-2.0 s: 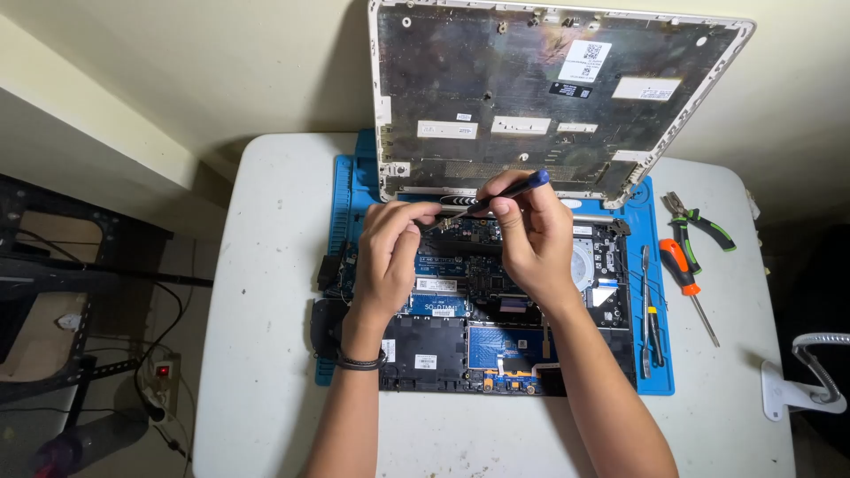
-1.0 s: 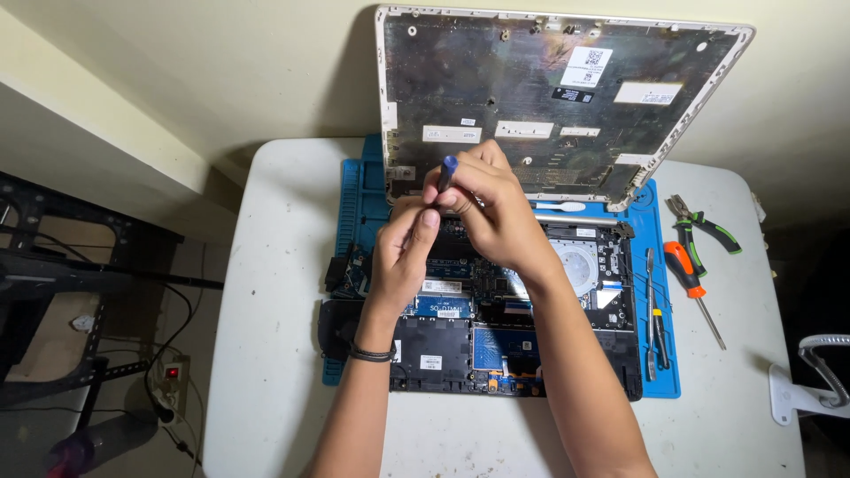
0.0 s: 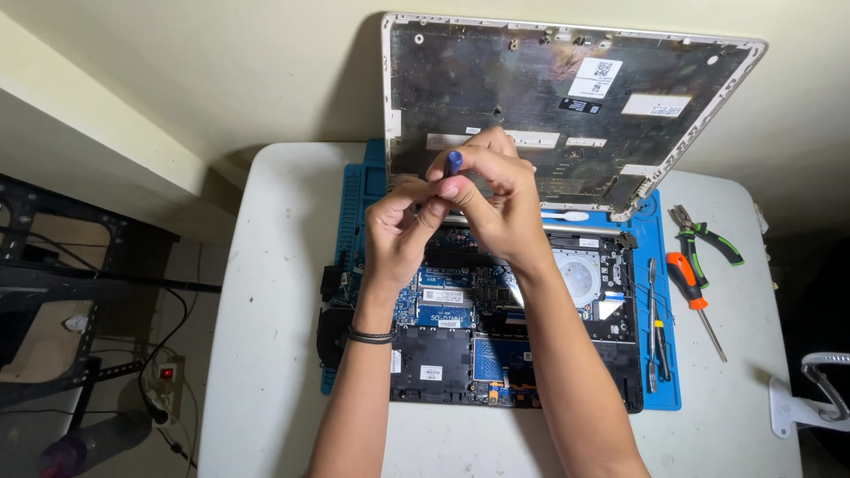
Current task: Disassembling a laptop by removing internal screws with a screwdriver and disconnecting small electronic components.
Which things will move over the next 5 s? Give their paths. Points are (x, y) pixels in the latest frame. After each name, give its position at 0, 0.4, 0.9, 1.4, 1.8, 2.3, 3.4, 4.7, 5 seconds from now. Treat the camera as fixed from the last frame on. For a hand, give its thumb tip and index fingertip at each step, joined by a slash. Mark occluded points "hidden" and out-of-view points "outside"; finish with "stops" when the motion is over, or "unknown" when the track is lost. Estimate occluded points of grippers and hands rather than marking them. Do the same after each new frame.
black precision screwdriver with blue cap: (448, 175) (434, 177) (457, 167) (454, 163) (458, 164) (450, 174) (454, 185) (470, 203) (467, 204)
left hand: (444, 199)/(452, 190) (450, 191)/(431, 194) (457, 193)/(448, 187) (456, 195)/(446, 192) (461, 197)/(452, 189) (452, 196)/(461, 198) (465, 202)/(455, 218) (471, 220)/(477, 203) (476, 221)/(468, 205)
right hand: (436, 182)/(433, 174) (429, 179)/(414, 151) (445, 172)/(447, 117) (440, 172)/(451, 107) (442, 175)/(455, 109) (452, 176)/(456, 99) (454, 184)/(453, 118) (484, 197)/(484, 146) (474, 196)/(482, 142)

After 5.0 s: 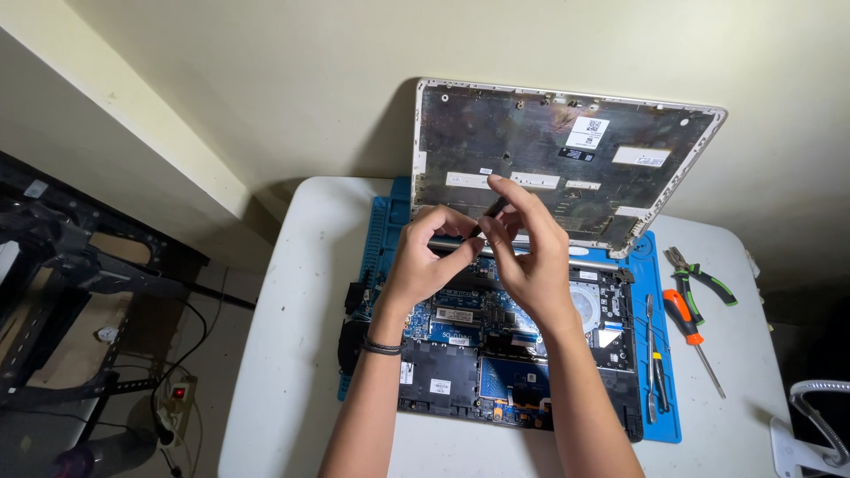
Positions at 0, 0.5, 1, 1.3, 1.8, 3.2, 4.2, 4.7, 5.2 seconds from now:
black precision screwdriver with blue cap: (479, 227) (491, 229) (555, 212) (556, 213) (533, 224) (476, 244) stops
left hand: (487, 243)/(481, 229) (433, 245)/(458, 230) (445, 269)/(452, 262) (443, 257)/(444, 261) (477, 255)/(469, 262) (456, 255)/(461, 229) (460, 250)/(477, 241) (467, 255)/(473, 249) (467, 257)/(471, 249)
right hand: (486, 220)/(493, 175) (509, 214)/(525, 174) (585, 199)/(624, 165) (590, 197)/(629, 163) (557, 208)/(587, 169) (491, 233)/(487, 202) (470, 235)/(476, 204) (473, 236)/(470, 209) (474, 238)/(468, 212)

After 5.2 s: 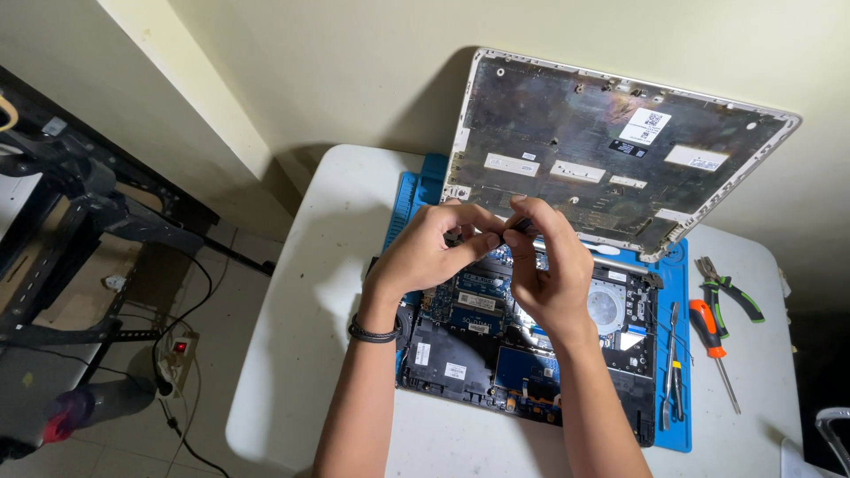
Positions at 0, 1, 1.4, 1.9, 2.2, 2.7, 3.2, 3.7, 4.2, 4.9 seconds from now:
black precision screwdriver with blue cap: (511, 230) (510, 232) (505, 230) (501, 205) (509, 209) (515, 208) (514, 225) (511, 208) (516, 204) (527, 204)
left hand: (504, 244)/(509, 237) (503, 247)/(508, 234) (502, 243)/(509, 221) (507, 219)/(502, 217) (511, 223)/(502, 224) (512, 225)/(493, 231) (512, 241)/(507, 250) (511, 229)/(507, 226) (518, 224)/(506, 220) (512, 224)/(513, 215)
right hand: (514, 225)/(515, 198) (513, 229)/(510, 204) (508, 226)/(498, 205) (561, 212)/(556, 168) (596, 210)/(589, 184) (505, 206)/(500, 203) (521, 225)/(494, 231) (509, 208)/(518, 187) (515, 200)/(522, 187) (535, 197)/(530, 164)

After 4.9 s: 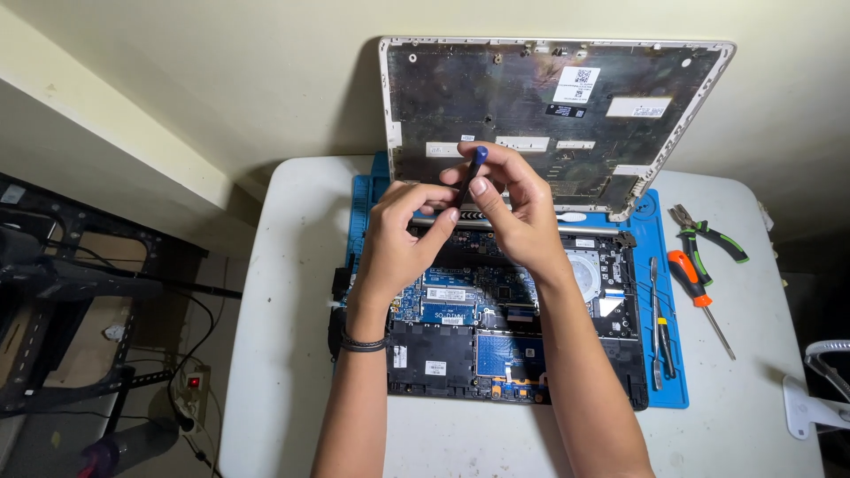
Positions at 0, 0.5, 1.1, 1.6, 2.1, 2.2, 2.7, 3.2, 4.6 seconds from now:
black precision screwdriver with blue cap: (464, 189) (477, 195) (472, 202) (474, 197) (477, 201) (484, 199) (609, 186) (611, 190) (603, 187)
left hand: (455, 212)/(455, 202) (467, 216)/(462, 208) (467, 219)/(473, 208) (468, 220)/(466, 216) (461, 215)/(450, 211) (448, 210)/(445, 209) (483, 239)/(491, 233) (501, 227)/(505, 222) (536, 238)/(534, 216)
right hand: (466, 182)/(457, 148) (467, 191)/(472, 137) (476, 191)/(474, 133) (468, 201)/(472, 134) (486, 188)/(488, 124) (497, 183)/(506, 118) (652, 172)/(699, 109) (654, 176)/(697, 112) (644, 179)/(688, 121)

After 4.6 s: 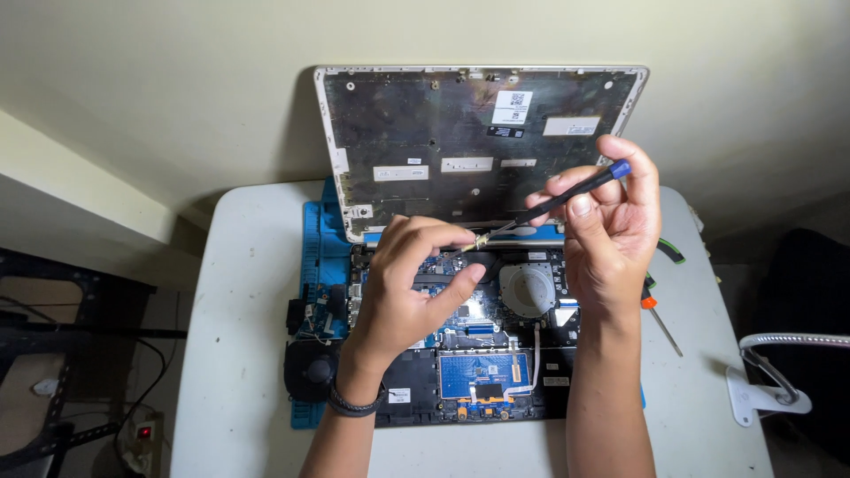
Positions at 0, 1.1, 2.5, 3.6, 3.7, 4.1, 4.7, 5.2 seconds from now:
black precision screwdriver with blue cap: (542, 208) (448, 231) (356, 214) (325, 213) (321, 212) (274, 216) (274, 225) (182, 262)
black and copper heatsink with heat pipe: (444, 279) (444, 279) (443, 280) (436, 257) (436, 256) (428, 257) (325, 256) (249, 320)
left hand: (481, 264)/(476, 243) (402, 269)/(414, 260) (353, 255)/(382, 259) (331, 255)/(362, 257) (329, 255)/(360, 254) (299, 256)/(330, 254) (307, 269)/(322, 268) (211, 301)/(238, 300)
right hand: (578, 200)/(613, 143) (468, 220)/(481, 188) (507, 268)/(501, 266) (521, 264)/(516, 257) (521, 259)/(516, 254) (509, 258)/(504, 253) (398, 314)/(395, 306) (329, 301)/(315, 293)

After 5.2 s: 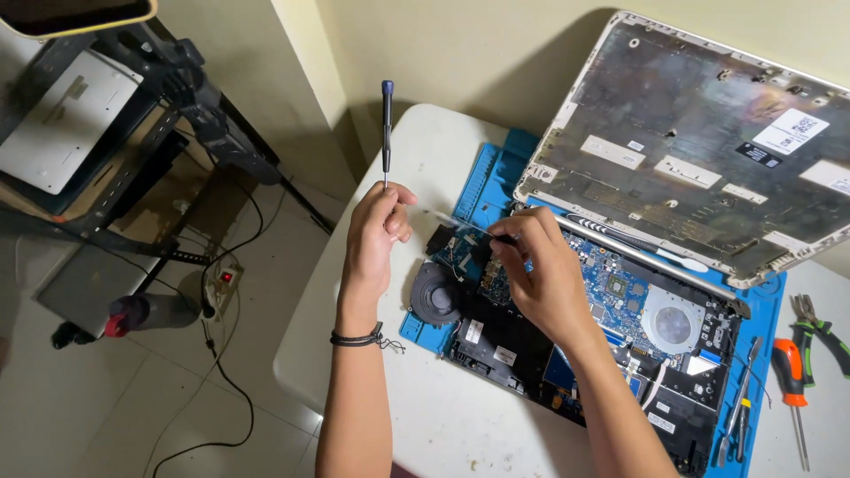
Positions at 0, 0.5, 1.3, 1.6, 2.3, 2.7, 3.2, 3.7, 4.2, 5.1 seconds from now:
black precision screwdriver with blue cap: (386, 149) (371, 158) (420, 186) (428, 188) (425, 189) (411, 186) (410, 180) (578, 230) (733, 261) (705, 238)
black and copper heatsink with heat pipe: (464, 224) (431, 251) (412, 253) (426, 242) (421, 257) (423, 240) (419, 239) (402, 236) stops
left hand: (393, 194)/(411, 204) (374, 202)/(392, 210) (406, 220)/(420, 236) (412, 220)/(420, 241) (413, 223)/(416, 247) (401, 220)/(412, 237) (396, 221)/(409, 232) (540, 254)/(532, 277) (600, 229)/(628, 225) (608, 211)/(629, 209)
right hand: (499, 241)/(493, 228) (469, 219)/(471, 227) (448, 223)/(450, 229) (440, 221)/(443, 228) (437, 224)/(439, 230) (430, 235)/(432, 231) (432, 236)/(431, 232) (614, 233)/(620, 201) (768, 252)/(764, 253) (742, 250)/(744, 239)

